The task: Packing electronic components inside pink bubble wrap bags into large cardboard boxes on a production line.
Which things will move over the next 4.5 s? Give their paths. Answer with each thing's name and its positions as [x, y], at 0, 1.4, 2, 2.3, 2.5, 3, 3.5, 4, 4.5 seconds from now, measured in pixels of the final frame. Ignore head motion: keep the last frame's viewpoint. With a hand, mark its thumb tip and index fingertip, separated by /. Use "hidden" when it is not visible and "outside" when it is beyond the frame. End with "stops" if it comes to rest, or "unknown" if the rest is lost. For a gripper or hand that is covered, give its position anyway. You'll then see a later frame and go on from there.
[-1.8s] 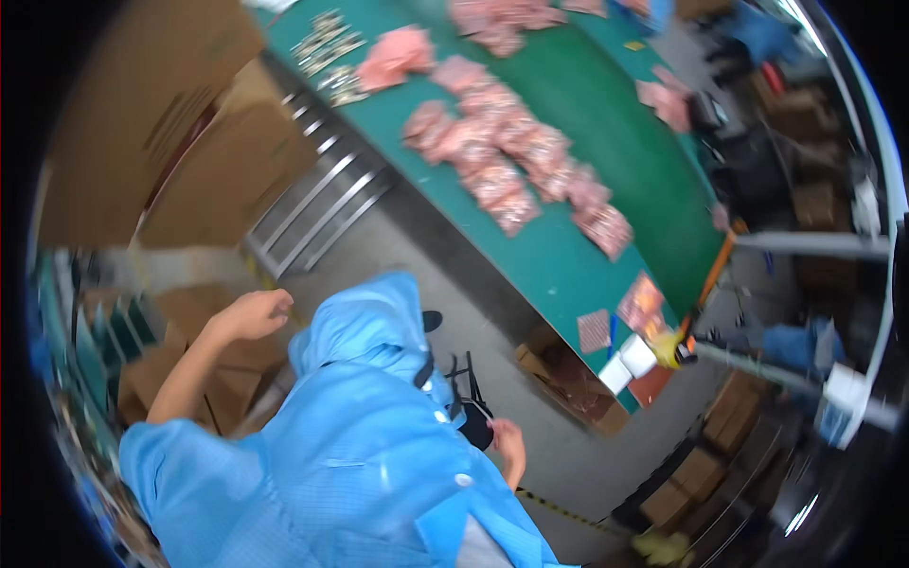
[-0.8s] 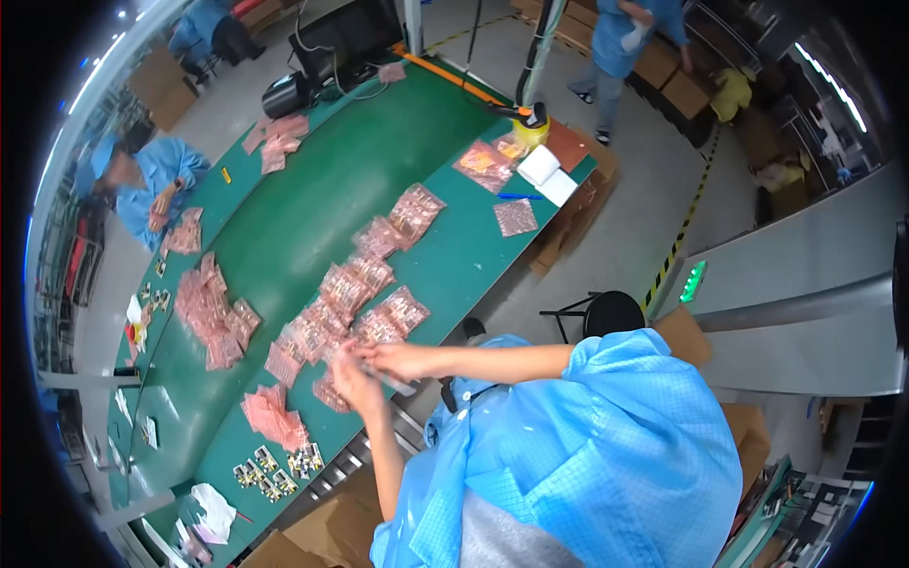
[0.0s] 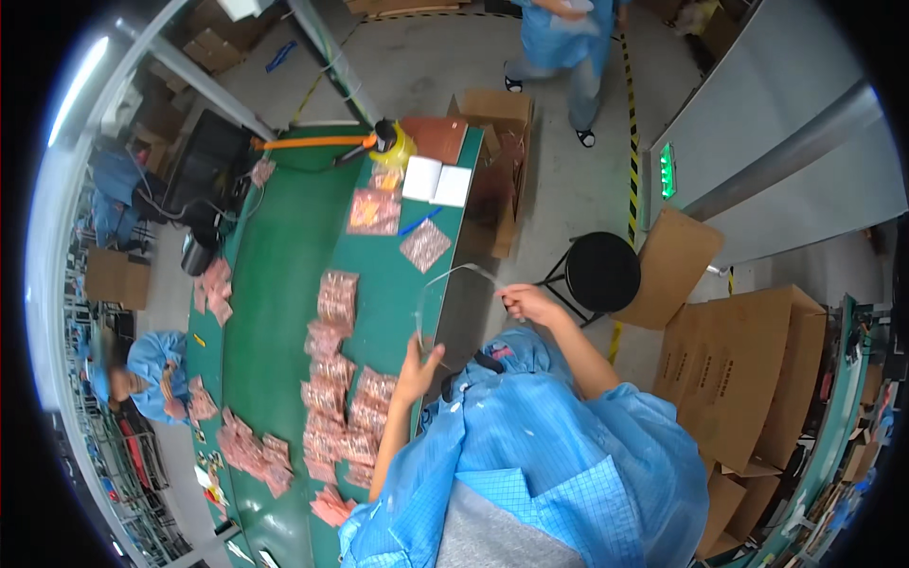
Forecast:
pink bubble wrap bag: [425, 246] [425, 246] [425, 246] [425, 246] [425, 246] [427, 244] [404, 341] [437, 360] [361, 467]
left hand: [439, 351]/[420, 328] [439, 325]/[449, 328] [425, 459]/[453, 423] [438, 459]/[456, 418] [439, 431]/[456, 403] [432, 396]/[445, 380] [404, 440]/[412, 425] [362, 503]/[366, 494] [357, 477]/[359, 470]
right hand: [506, 294]/[498, 296] [586, 318]/[587, 324] [456, 393]/[442, 392] [395, 362]/[392, 354] [429, 416]/[435, 414] [424, 263]/[427, 242] [402, 348]/[399, 340] [434, 366]/[433, 359] [363, 467]/[368, 465]

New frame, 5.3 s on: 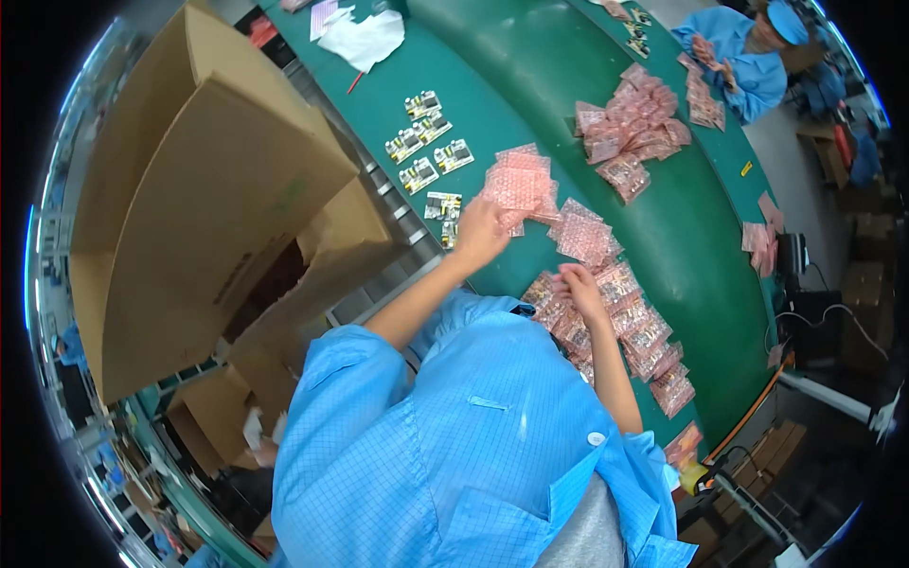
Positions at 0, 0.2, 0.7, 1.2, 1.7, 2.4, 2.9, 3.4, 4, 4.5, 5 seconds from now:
pink bubble wrap bag: [513, 187] [523, 192] [523, 192] [523, 192] [523, 192] [508, 179] [626, 409] [610, 408] [614, 412] [619, 401] [625, 404]
small circuit board: [452, 234] [452, 234] [463, 237] [516, 258] [526, 269] [607, 430] [612, 424] [605, 439] [610, 444] [625, 432] [629, 426]
left hand: [503, 231]/[497, 212] [460, 247]/[441, 208] [478, 248]/[443, 226] [522, 280]/[502, 235] [525, 272]/[524, 261] [505, 205]/[500, 195] [609, 408]/[620, 407] [581, 407]/[601, 412] [604, 417]/[620, 408] [616, 413]/[620, 409] [621, 413]/[623, 411]
right hand: [565, 268]/[561, 267] [498, 258]/[495, 251] [504, 261]/[518, 245] [519, 258]/[525, 247] [537, 268]/[538, 259] [607, 447]/[602, 434] [608, 426]/[606, 427] [595, 434]/[593, 435] [609, 453]/[609, 448] [619, 442]/[624, 435] [620, 437]/[629, 429]

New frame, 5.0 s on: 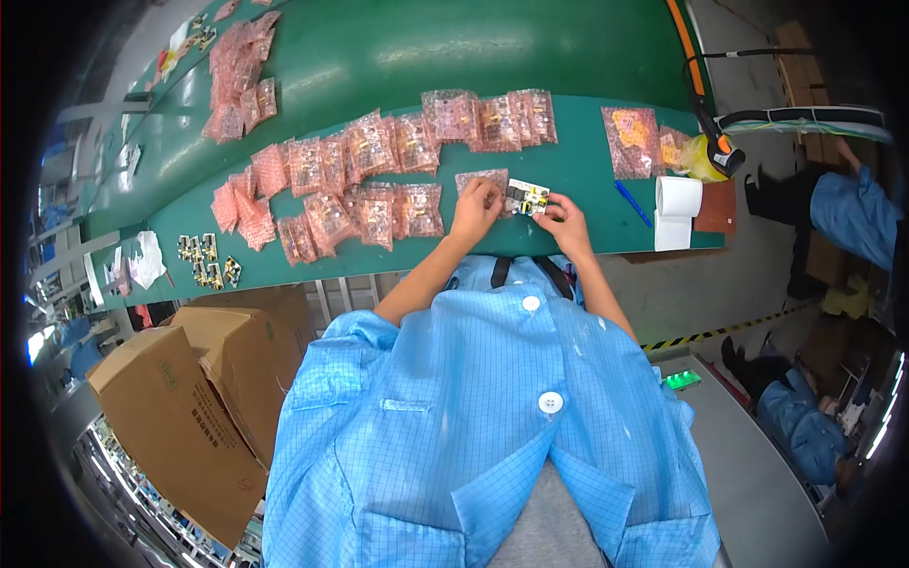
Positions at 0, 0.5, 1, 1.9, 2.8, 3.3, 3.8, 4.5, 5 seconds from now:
pink bubble wrap bag: [481, 190] [500, 188] [498, 193] [496, 190] [485, 204] [473, 195] stops
small circuit board: [527, 197] [526, 204] [521, 198] [514, 194] [487, 204] [473, 195] stops
pink bubble wrap bag: hidden hidden hidden hidden [242, 229] [239, 217] [252, 244] [264, 267] [264, 262]
small circuit board: [233, 270] [233, 270] [233, 270] [233, 270] [233, 270] [233, 270] [233, 270] [246, 243] [273, 233]
left hand: [500, 199]/[497, 195] [506, 204]/[504, 197] [502, 210]/[501, 203] [499, 205]/[499, 197] [368, 231]/[359, 215] [267, 221]/[244, 214] [252, 237]/[249, 238] [261, 237]/[265, 236] [285, 274]/[275, 260]
right hand: [535, 217]/[543, 196] [534, 218]/[537, 197] [530, 205]/[540, 198] [519, 207]/[530, 194] [505, 191]/[497, 182] [370, 203]/[373, 196] [274, 230]/[270, 220] [255, 256]/[249, 233] [271, 211]/[283, 216]

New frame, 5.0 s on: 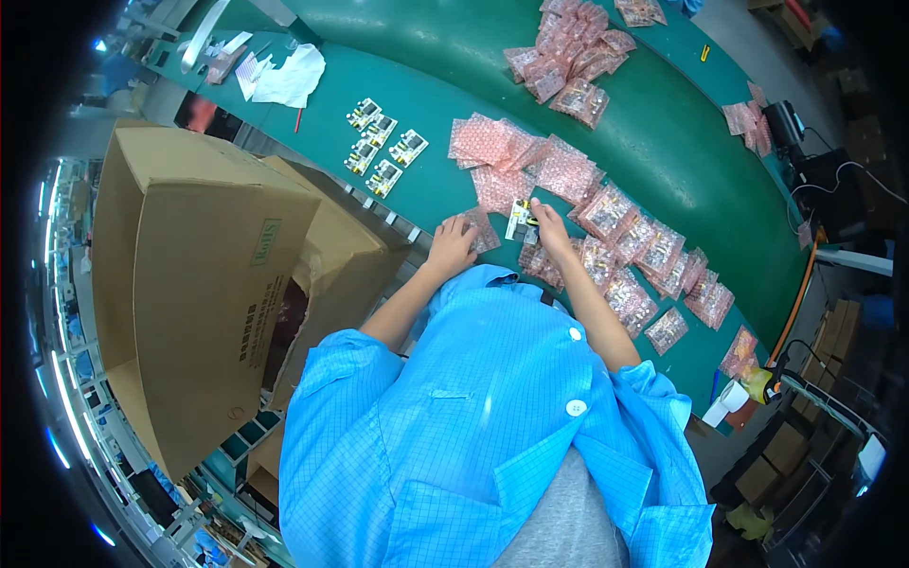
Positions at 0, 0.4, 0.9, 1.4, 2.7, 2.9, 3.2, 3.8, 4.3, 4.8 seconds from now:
pink bubble wrap bag: [479, 230] [448, 219] [451, 222] [446, 226] [450, 223] [453, 222] [451, 218] [459, 220] [453, 210] [464, 217]
small circuit board: [523, 222] [493, 226] [497, 231] [498, 226] [487, 215] [489, 221] [488, 218] [484, 220] [486, 213] [487, 213]
left hand: [474, 251]/[476, 232] [468, 232]/[463, 220] [455, 218]/[439, 212] [465, 228]/[463, 221] [462, 221]/[460, 220] [464, 223]/[464, 221] [465, 224]/[464, 222] [466, 225]/[465, 220] [461, 215]/[460, 211] [467, 212]/[464, 209]
right hand: [532, 201]/[524, 209] [489, 221]/[491, 215] [502, 229]/[507, 221] [503, 230]/[507, 223] [497, 226]/[502, 213] [501, 232]/[505, 219] [501, 230]/[504, 220] [490, 228]/[494, 225] [493, 221]/[497, 217] [496, 221]/[502, 214]

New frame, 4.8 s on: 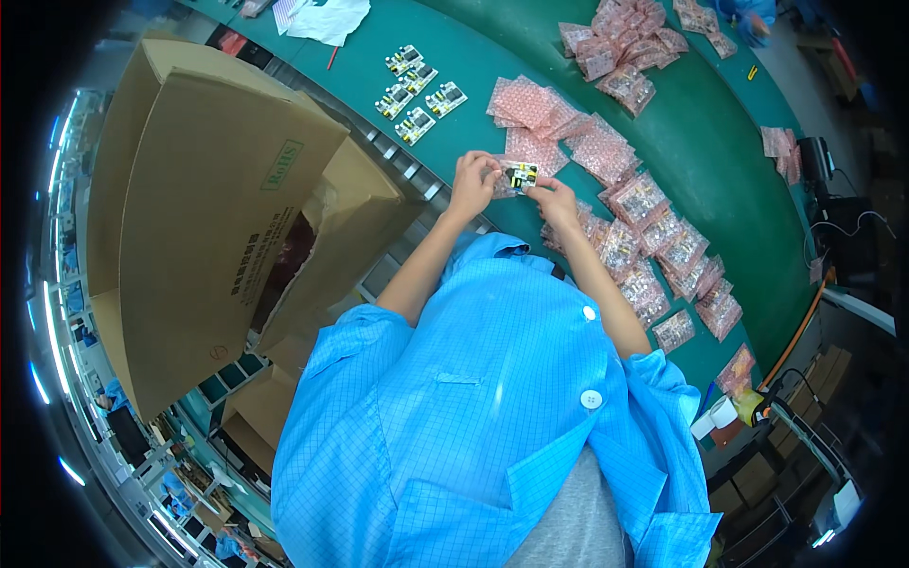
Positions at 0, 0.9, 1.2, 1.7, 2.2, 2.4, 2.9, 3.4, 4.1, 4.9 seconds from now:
pink bubble wrap bag: [496, 176] [505, 157] [502, 166] [487, 184] [499, 174] [491, 171] [454, 189] [463, 200] [502, 172] [541, 195]
small circuit board: [518, 177] [518, 162] [513, 172] [503, 187] [513, 181] [503, 179] [468, 188] [481, 198] [513, 176] [547, 197]
left hand: [497, 173]/[495, 170] [509, 165]/[505, 158] [492, 154]/[487, 139] [495, 197]/[499, 179] [500, 187]/[503, 171] [492, 172]/[506, 163] [451, 189]/[474, 180] [465, 193]/[488, 180] [506, 181]/[523, 175] [546, 193]/[560, 180]
right hand: [526, 188]/[532, 183] [522, 178]/[526, 171] [531, 183]/[530, 174] [530, 199]/[526, 188] [543, 192]/[530, 178] [539, 184]/[537, 183] [504, 185]/[494, 175] [513, 202]/[502, 189] [539, 190]/[532, 173] [576, 213]/[564, 196]

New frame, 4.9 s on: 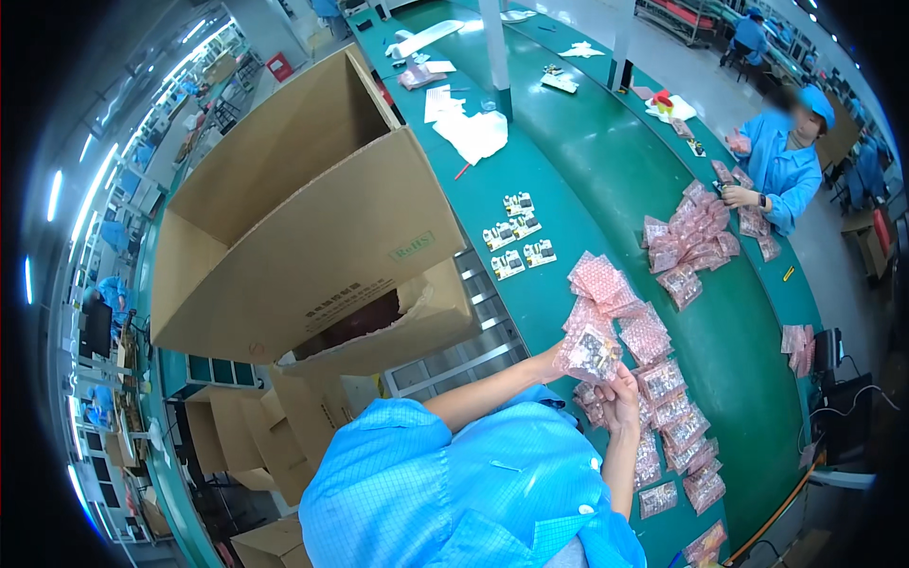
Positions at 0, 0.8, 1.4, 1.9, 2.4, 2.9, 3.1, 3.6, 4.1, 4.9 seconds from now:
pink bubble wrap bag: [589, 351] [617, 345] [627, 354] [635, 384] [640, 445] hidden hidden hidden hidden hidden
small circuit board: [594, 354] [622, 348] [628, 356] [636, 386] [640, 445] hidden hidden hidden hidden hidden
pink bubble wrap bag: hidden hidden hidden [611, 335] [582, 320] [584, 333] [576, 337] [557, 332] [548, 324] [535, 312]
small circuit board: [507, 264] [507, 264] [507, 264] [507, 264] [507, 264] [507, 264] [507, 264] [510, 265] [577, 324] [572, 336]
pink bubble wrap bag: hidden hidden hidden hidden hidden [592, 327] [584, 327] [585, 340] [605, 342] [605, 342]
left hand: [594, 351]/[606, 344] [609, 351]/[618, 336] [621, 326]/[631, 330] [627, 378]/[633, 375] [579, 330]/[580, 309] [576, 341]/[579, 333] [564, 317]/[563, 292] [505, 283]/[491, 249] [573, 343]/[563, 303] [535, 332]/[532, 305]
right hand: [612, 371]/[606, 356] [633, 374]/[635, 352] [632, 380]/[640, 363] [648, 394]/[651, 386] [659, 438]/[670, 439] [579, 351]/[590, 335] [590, 336]/[594, 334] [557, 333]/[554, 333] [575, 328]/[586, 321] [570, 329]/[577, 329]

